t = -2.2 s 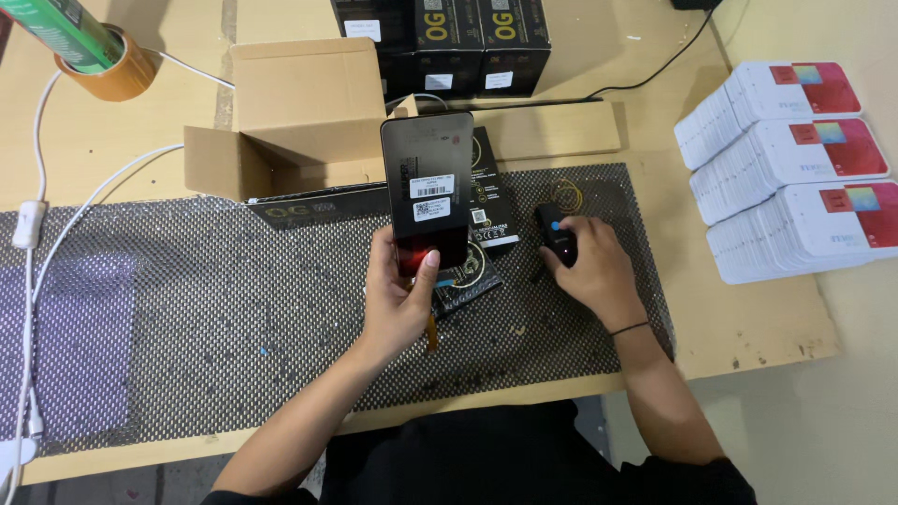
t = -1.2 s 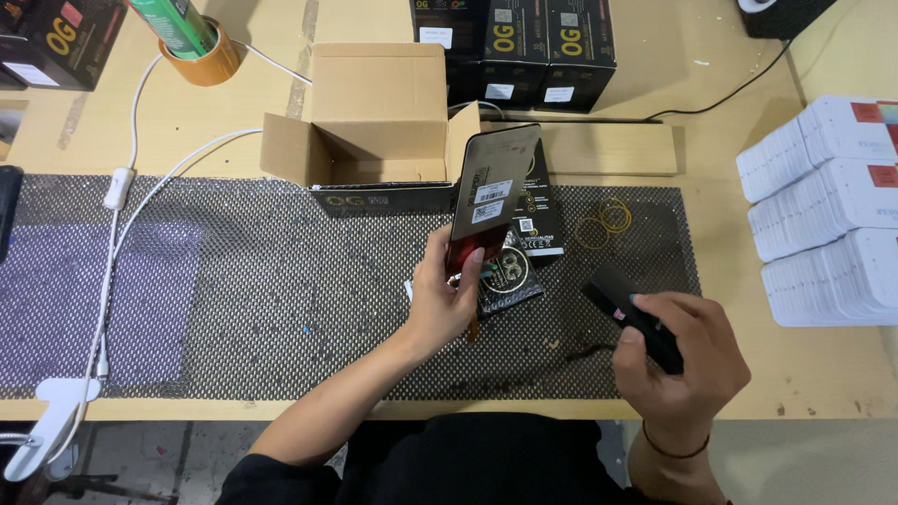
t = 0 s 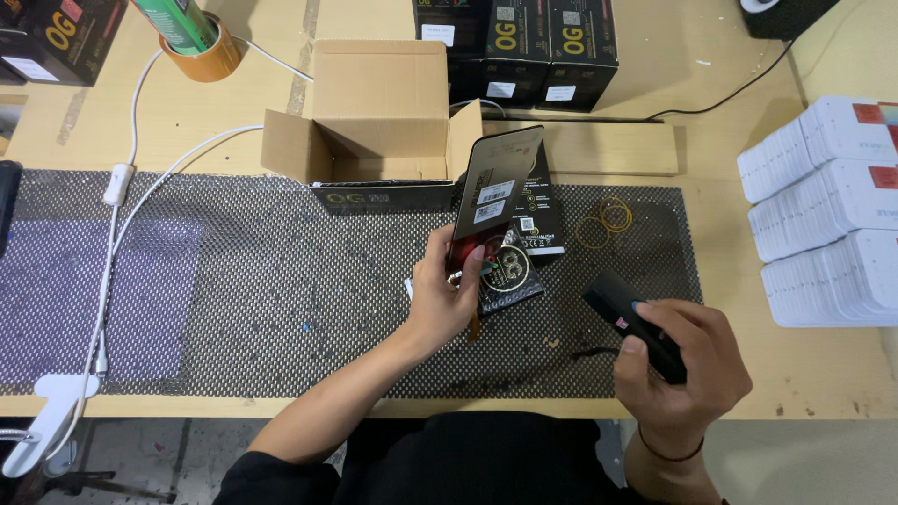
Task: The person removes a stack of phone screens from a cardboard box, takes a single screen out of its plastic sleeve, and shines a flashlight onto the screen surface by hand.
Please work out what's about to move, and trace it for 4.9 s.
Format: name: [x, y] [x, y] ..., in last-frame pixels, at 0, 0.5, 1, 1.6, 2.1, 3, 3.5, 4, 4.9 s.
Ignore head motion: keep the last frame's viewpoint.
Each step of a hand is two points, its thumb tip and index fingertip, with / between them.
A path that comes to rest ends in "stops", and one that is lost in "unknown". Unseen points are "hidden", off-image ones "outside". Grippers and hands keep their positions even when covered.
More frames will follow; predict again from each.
phone screen with barcode stickers: [494, 196] [492, 194] [489, 194] [493, 199] [542, 228] [613, 190] [590, 199] [598, 204] hidden
black handheld barcode scanner: [636, 327] [634, 327] [631, 325] [619, 253] hidden hidden hidden hidden [643, 264]
black OG plastic sleeve: [494, 282] [494, 282] [494, 282] [494, 282] [494, 282] [491, 271] [481, 265] stops
left hand: [481, 252]/[473, 230] [481, 252]/[472, 230] [479, 252]/[470, 226] [483, 255]/[476, 229] [522, 287]/[519, 248] [524, 306]/[495, 232] [522, 286]/[481, 202] [519, 288]/[480, 203] [515, 280]/[480, 205]
right hand: [637, 330]/[644, 309] [636, 330]/[641, 311] [632, 329]/[639, 310] [615, 272]/[632, 232] [570, 249]/[615, 170] [639, 214]/[705, 171] [620, 219]/[683, 179] [626, 222]/[690, 180] [518, 270]/[522, 230]

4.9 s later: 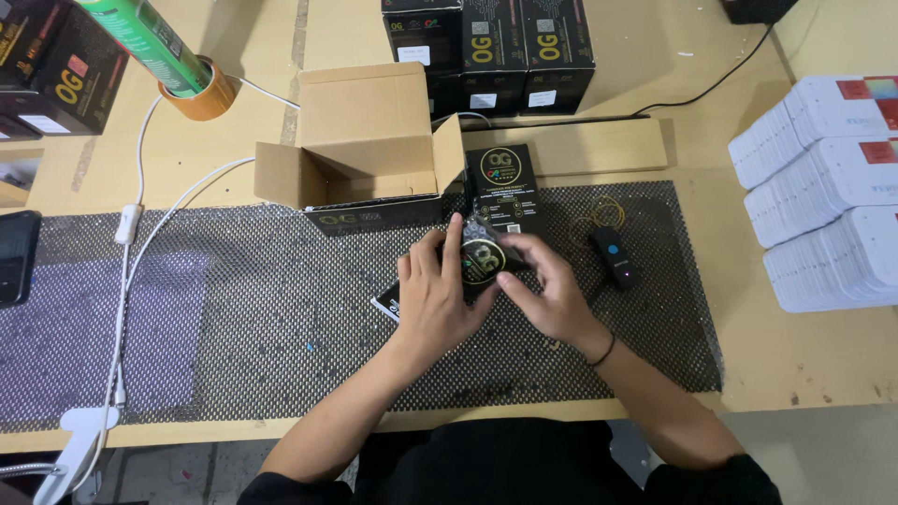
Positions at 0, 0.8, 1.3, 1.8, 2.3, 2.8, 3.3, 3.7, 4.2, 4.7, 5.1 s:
black OG plastic sleeve: [460, 274] [370, 174] [375, 203] [362, 201] stops
black OG plastic sleeve: [505, 194] [505, 194] [532, 197] [451, 263] [467, 291] [475, 272] [470, 266] [465, 253] [489, 252] stops
phone screen with barcode stickers: hidden hidden hidden hidden hidden [527, 239] [628, 202] [615, 214] [526, 251] [540, 254] [506, 246]
left hand: [500, 285]/[456, 216] [358, 178]/[376, 160] [394, 200]/[389, 167] [502, 308]/[423, 205] [493, 323]/[506, 261] [495, 302]/[491, 249] [494, 290]/[475, 241] [495, 298]/[480, 244] [486, 296]/[488, 288] [515, 330]/[514, 310] [507, 308]/[502, 284]
right hand: [500, 275]/[501, 236] [549, 220]/[564, 185] [558, 215]/[567, 196] [464, 334]/[466, 289] [519, 294]/[519, 285] [536, 241]/[529, 244] [716, 191]/[694, 182] [707, 197]/[675, 180] [616, 233]/[595, 232] [604, 216]/[612, 207] [528, 262]/[528, 265]

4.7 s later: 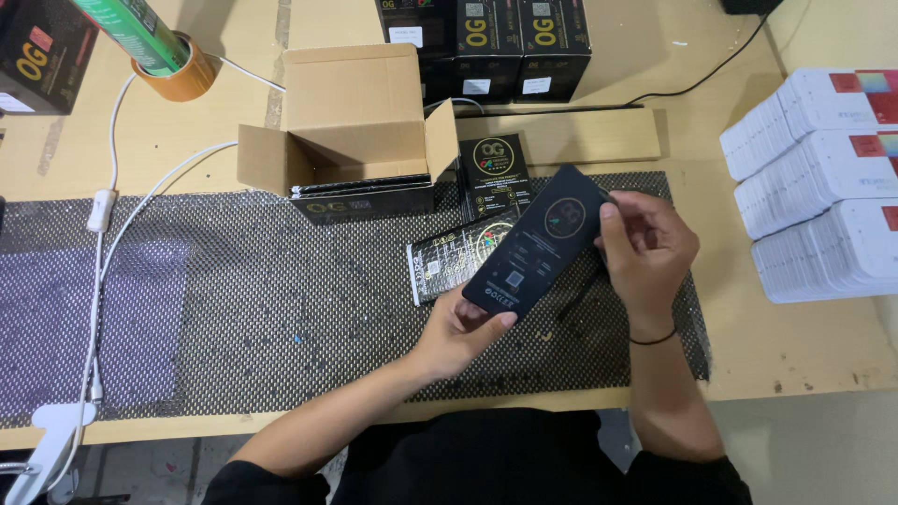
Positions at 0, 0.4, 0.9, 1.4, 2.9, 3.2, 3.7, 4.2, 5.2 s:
phone screen with barcode stickers: [539, 244] [505, 235] [415, 181] [433, 189] [446, 204] [448, 207] [445, 203] [444, 200] [451, 190]
left hand: [513, 321]/[511, 301] [505, 299]/[501, 275] [452, 262]/[427, 239] [455, 280]/[426, 244] [466, 295]/[428, 242] [465, 298]/[427, 242] [466, 295]/[430, 239] [462, 291]/[423, 236] [468, 263]/[455, 240]
right hand: [605, 206]/[613, 196] [528, 253]/[528, 255] [599, 286]/[594, 285] [620, 259]/[617, 263] [622, 258]/[618, 261] [624, 259]/[618, 262] [631, 256]/[621, 262] [630, 258]/[621, 260] [362, 412]/[335, 380]

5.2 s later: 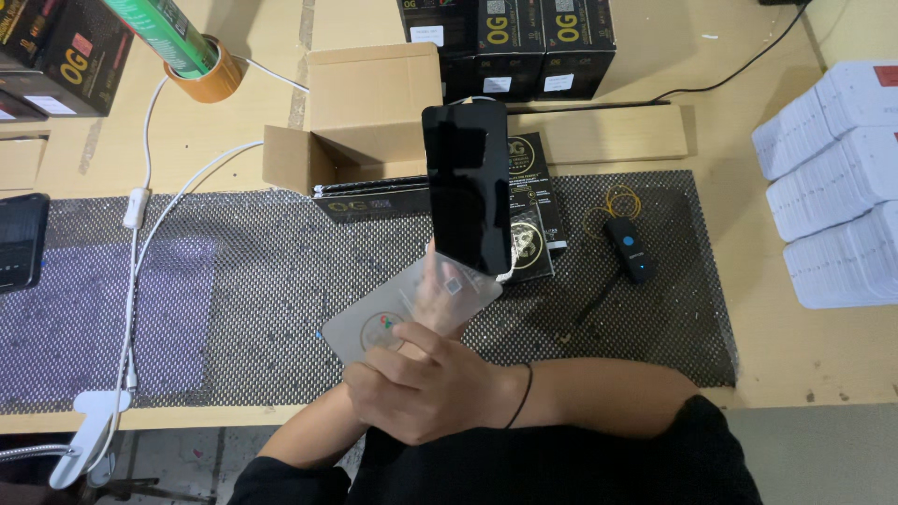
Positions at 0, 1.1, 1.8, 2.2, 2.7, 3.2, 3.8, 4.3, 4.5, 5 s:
phone screen with barcode stickers: [469, 187] [484, 193] [502, 218] [514, 228] [512, 224] [519, 223] [525, 236] [487, 224] [501, 233] [512, 222]
left hand: [485, 259]/[472, 236] [468, 280]/[481, 252] [463, 283]/[478, 242] [475, 290]/[492, 248] [468, 292]/[484, 245] [477, 290]/[491, 243] [520, 340]/[505, 244] [456, 273]/[496, 248] [486, 286]/[513, 262] [514, 309]/[509, 251]
right hand: [377, 404]/[352, 372] [478, 222]/[485, 228] [527, 254]/[513, 245] [520, 253]/[505, 252] [611, 193]/[593, 132] [530, 260]/[521, 249] [507, 295]/[519, 277] [532, 293]/[530, 248] [526, 272]/[514, 257] [532, 263]/[517, 248]

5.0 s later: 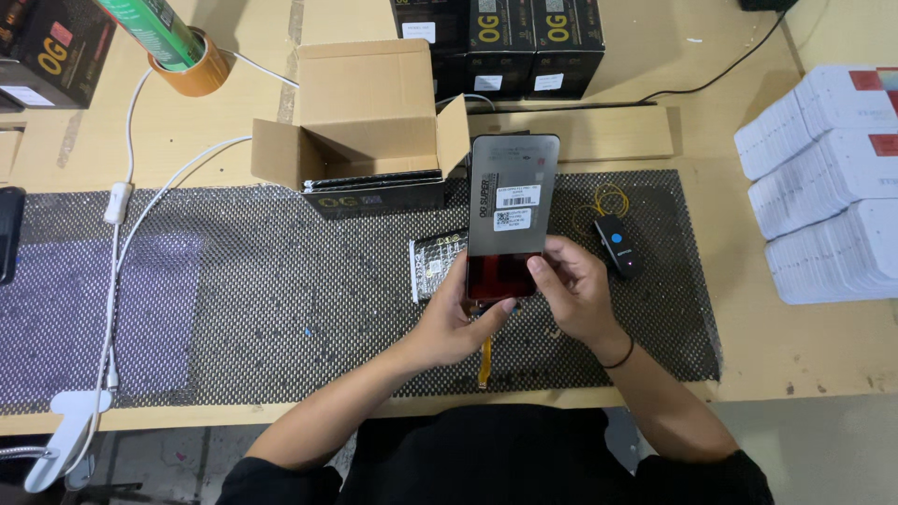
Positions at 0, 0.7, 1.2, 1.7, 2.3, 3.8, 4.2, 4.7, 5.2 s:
phone screen with barcode stickers: [509, 216] [517, 197] [523, 196] [515, 199] [535, 167] [548, 122] [558, 132] [506, 209] [497, 206]
left hand: [512, 303]/[507, 245] [520, 295]/[522, 284] [490, 286]/[517, 307] [516, 287]/[517, 281] [502, 289]/[521, 278] [527, 355]/[535, 337] [494, 330]/[478, 270] [494, 270]/[497, 242] [485, 261]/[488, 244]
right hand: [529, 257]/[515, 242] [526, 256]/[526, 221] [530, 258]/[531, 218] [512, 266]/[519, 224] [535, 243]/[545, 195] [551, 194]/[558, 151] [557, 207]/[563, 166] [527, 272]/[532, 234] [598, 258]/[617, 240]

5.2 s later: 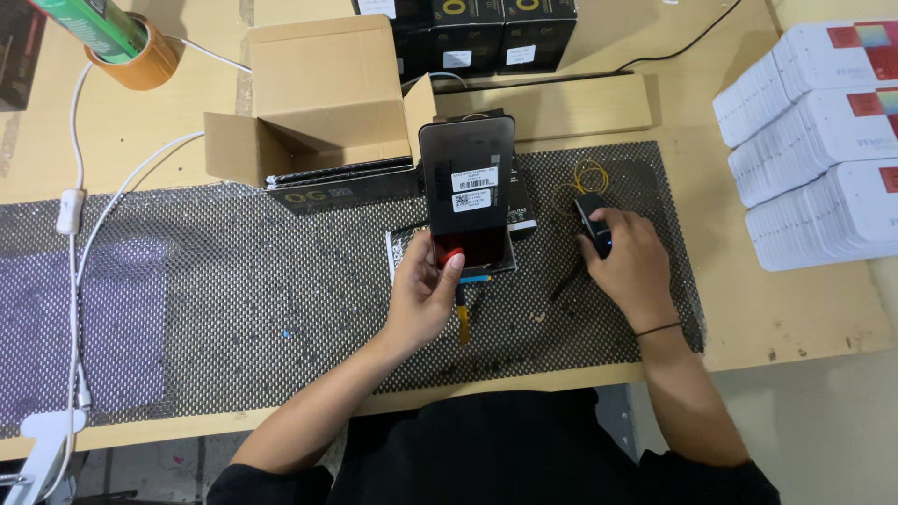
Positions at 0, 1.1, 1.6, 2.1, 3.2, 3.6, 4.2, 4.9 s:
black handheld barcode scanner: [595, 224] [588, 322] [577, 271] [567, 228] [581, 242] [581, 242] [581, 242] hidden
black OG plastic sleeve: [446, 252] [446, 252] [446, 252] [446, 252] [440, 269] [445, 258] [429, 254] [405, 216]
phone screen with barcode stickers: [469, 194] [452, 181] [448, 180] [453, 183] [577, 177] [561, 171] [488, 202] hidden
left hand: [461, 252]/[463, 235] [446, 243]/[448, 221] [443, 243]/[445, 222] [447, 243]/[448, 222] [486, 295]/[457, 201] [487, 282]/[449, 198] [482, 266]/[427, 193] [371, 207]/[387, 184]
right hand: [579, 239]/[597, 219] [577, 315]/[589, 299] [571, 275]/[584, 250] [562, 251]/[577, 206] [606, 173]/[662, 128] [589, 172]/[653, 140] [505, 237]/[514, 197] [527, 208]/[531, 168]

